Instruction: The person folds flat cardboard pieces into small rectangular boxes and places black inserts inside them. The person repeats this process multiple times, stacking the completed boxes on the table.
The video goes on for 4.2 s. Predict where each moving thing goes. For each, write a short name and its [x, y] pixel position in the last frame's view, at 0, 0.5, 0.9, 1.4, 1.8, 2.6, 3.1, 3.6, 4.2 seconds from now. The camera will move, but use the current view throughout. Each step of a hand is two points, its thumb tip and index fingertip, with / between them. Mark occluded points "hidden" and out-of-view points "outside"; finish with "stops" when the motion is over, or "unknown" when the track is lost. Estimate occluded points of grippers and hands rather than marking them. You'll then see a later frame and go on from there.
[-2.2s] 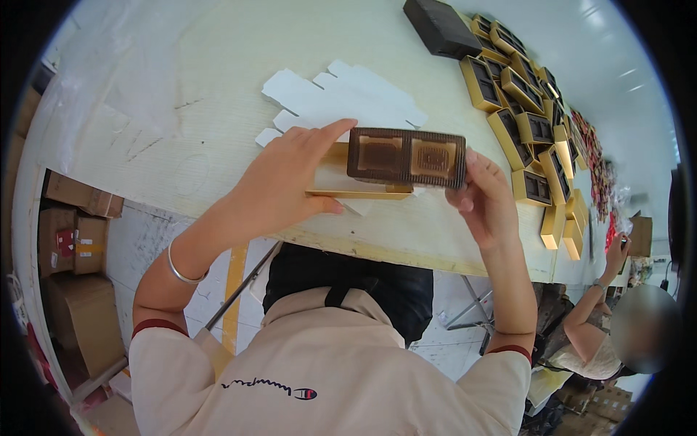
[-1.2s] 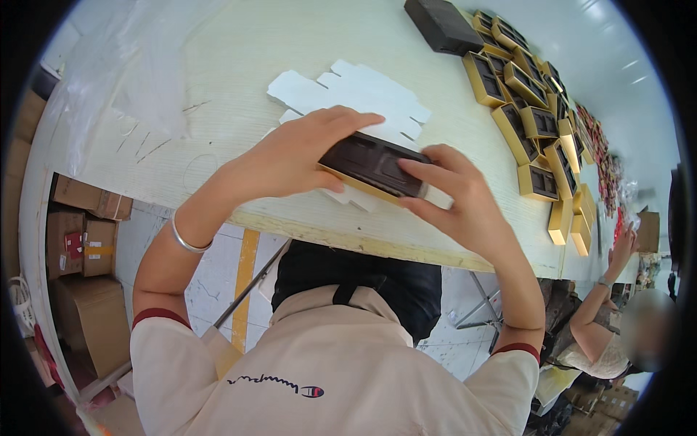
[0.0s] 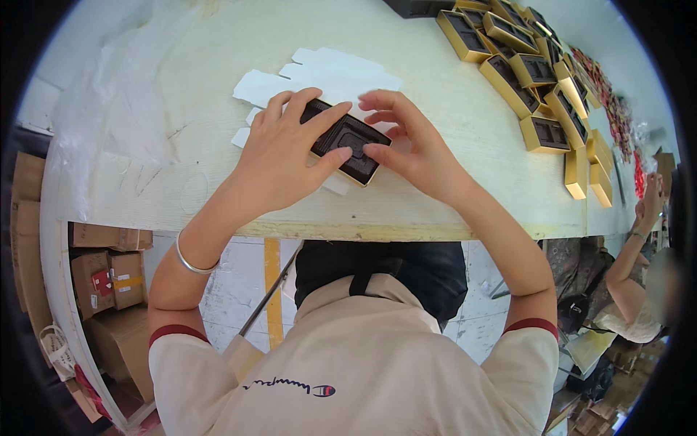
gold cardboard box: [342, 153] [325, 149] [337, 153] [601, 103] stops
stack of black inserts: [419, 7] [419, 7] [419, 7] [419, 7] [419, 7] [352, 12] [338, 22] outside outside
left hand: [339, 155]/[343, 108] [306, 114]/[311, 107] [306, 117]/[313, 110] [316, 215]/[321, 137] [344, 219]/[336, 151] [366, 223]/[355, 160] [313, 52]/[289, 36] [385, 4]/outside outside
right hand: [364, 152]/[356, 108] [360, 168]/[354, 115] [379, 167]/[373, 129] [531, 109]/[538, 75] [406, 40]/[411, 5] [343, 3]/outside [401, 55]/[409, 20] [412, 21]/[396, 17] [367, 26]/outside

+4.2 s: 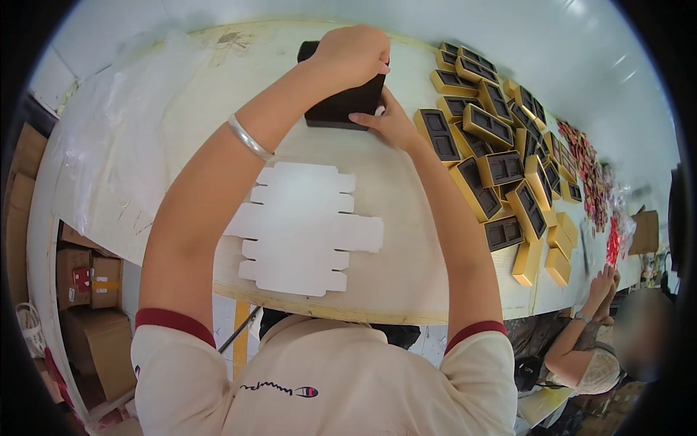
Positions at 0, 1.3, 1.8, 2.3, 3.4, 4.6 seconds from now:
stack of black inserts: [343, 93] [344, 120] stops
gold cardboard box: [298, 227] [344, 219] [343, 210] [343, 202] [353, 209] [356, 212]
left hand: [382, 72]/[372, 68] [328, 242]/[327, 227] [321, 241]/[326, 231] [330, 208]/[325, 205] [348, 252]/[352, 221] [332, 185]/[334, 178]
right hand: [350, 118]/[365, 85] [379, 240]/[376, 230] [369, 249]/[366, 239] [358, 221]/[366, 224] [372, 233]/[376, 229] [361, 237]/[355, 230]

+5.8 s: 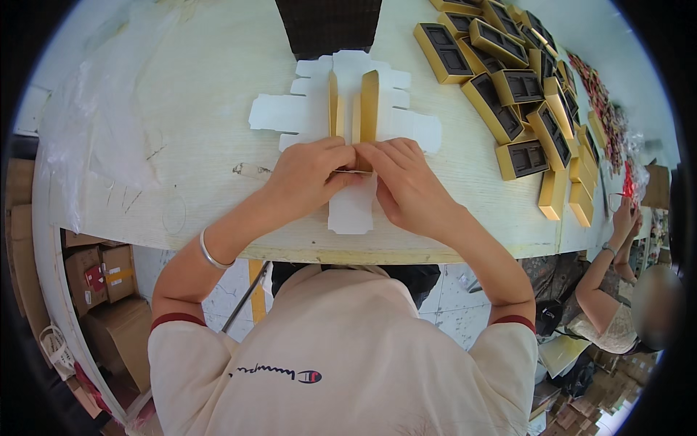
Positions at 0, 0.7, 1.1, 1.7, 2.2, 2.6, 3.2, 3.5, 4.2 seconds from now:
gold cardboard box: [352, 125] [354, 127] [361, 122] [363, 119] [361, 114] [360, 142] [337, 164] [333, 160] [322, 152]
left hand: [354, 179]/[353, 166] [358, 178]/[346, 177] [357, 165]/[356, 145] [358, 161]/[360, 137] [358, 167]/[359, 156] [322, 180]/[326, 172] [317, 211]/[321, 185] [329, 209]/[323, 187] [322, 203]/[327, 199]
right hand: [376, 180]/[357, 161] [375, 189]/[377, 172] [384, 163]/[389, 138] [379, 168]/[379, 154] [378, 169]/[368, 154] [397, 155]/[390, 136] [394, 189]/[370, 168] [364, 193]/[367, 189] [366, 240]/[345, 216]

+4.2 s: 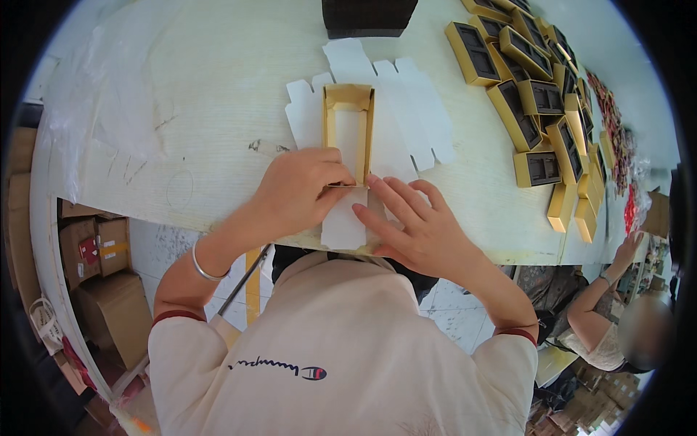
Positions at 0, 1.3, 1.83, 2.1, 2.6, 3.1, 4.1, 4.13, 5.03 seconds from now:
gold cardboard box: [347, 136] [358, 130] [360, 144] [357, 143] [353, 154] [355, 153] [358, 148] [361, 147] [384, 133]
left hand: [341, 189]/[346, 186] [346, 188]/[341, 183] [351, 132]/[339, 113] [358, 108]/[357, 96] [354, 110]/[344, 102] [350, 103]/[351, 99] [349, 105]/[355, 98] [350, 105]/[356, 97] [378, 182]/[388, 111]
right hand: [383, 232]/[367, 205] [388, 66]/[383, 67] [373, 115]/[379, 96] [382, 110]/[381, 92] [380, 114]/[380, 113] [382, 110]/[384, 112] [392, 55]/[392, 38] [398, 28]/[401, 9] [533, 55]/[496, 54]

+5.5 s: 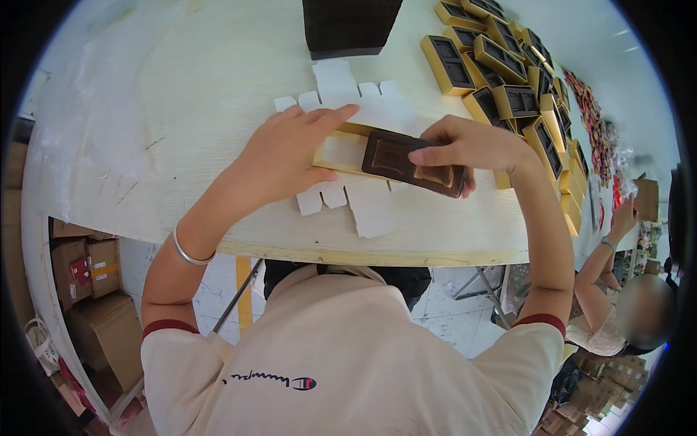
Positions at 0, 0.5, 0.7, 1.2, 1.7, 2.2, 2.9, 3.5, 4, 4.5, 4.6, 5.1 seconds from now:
gold cardboard box: [354, 150] [367, 161] [361, 158] [353, 150] [335, 150] [351, 155] [342, 168] [337, 168] [340, 158] [544, 69] [532, 66] [532, 66]
black plastic insert tray: [415, 163] [369, 148] [362, 146] [355, 145] [337, 146] [353, 150] [343, 164] [338, 164] [341, 153] [545, 67] [535, 63] [535, 63]
gold cardboard box: [357, 180] [357, 180] [357, 180] [357, 180] [357, 180] [357, 180] [357, 180] [357, 180] [357, 180] [357, 180] [357, 180] [349, 141]
stack of flat cardboard blanks: [357, 182] [357, 182] [357, 182] [357, 182] [357, 182] [357, 182] [357, 182] [357, 182] [357, 182] [357, 182] [357, 182] [349, 144]
left hand: [323, 174]/[351, 110] [332, 169]/[362, 108] [322, 167]/[352, 105] [356, 183]/[372, 113] [354, 179]/[362, 121] [351, 160]/[363, 117] [336, 177]/[359, 123] [327, 197]/[354, 124] [342, 188]/[344, 121] [324, 47]/outside [311, 69]/[318, 18] [312, 240]/[323, 189]
right hand: [406, 161]/[428, 174] [395, 137]/[395, 118] [404, 161]/[389, 130] [395, 174]/[377, 151] [374, 216]/[372, 145] [378, 190]/[379, 168] [390, 183]/[377, 158] [366, 209]/[351, 183] [366, 185]/[355, 165] [542, 70]/[549, 53] [467, 82]/[474, 62] [379, 200]/[377, 151]

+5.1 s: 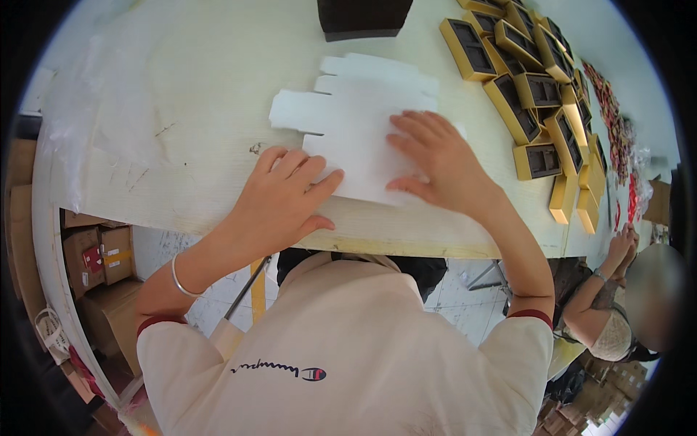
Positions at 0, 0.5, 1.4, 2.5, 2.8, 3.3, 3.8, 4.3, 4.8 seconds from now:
gold cardboard box: [365, 125] [370, 123] [363, 114] [397, 127] [376, 133] [370, 118] [373, 109] [371, 120] [367, 131]
stack of flat cardboard blanks: [365, 129] [371, 127] [377, 63] stops
left hand: [326, 228]/[338, 175] [367, 203]/[354, 169] [355, 155]/[354, 141] [358, 104]/[363, 87] [361, 104]/[370, 94] [354, 169]/[366, 148] [353, 129]/[353, 125] [348, 98]/[347, 88] [341, 160]/[362, 139]
right hand: [396, 187]/[395, 136] [414, 184]/[403, 160] [410, 155]/[395, 137] [432, 213]/[438, 166] [428, 196]/[436, 175] [381, 137]/[390, 135] [403, 133]/[402, 135] [397, 146]/[390, 137] [394, 186]/[389, 166]

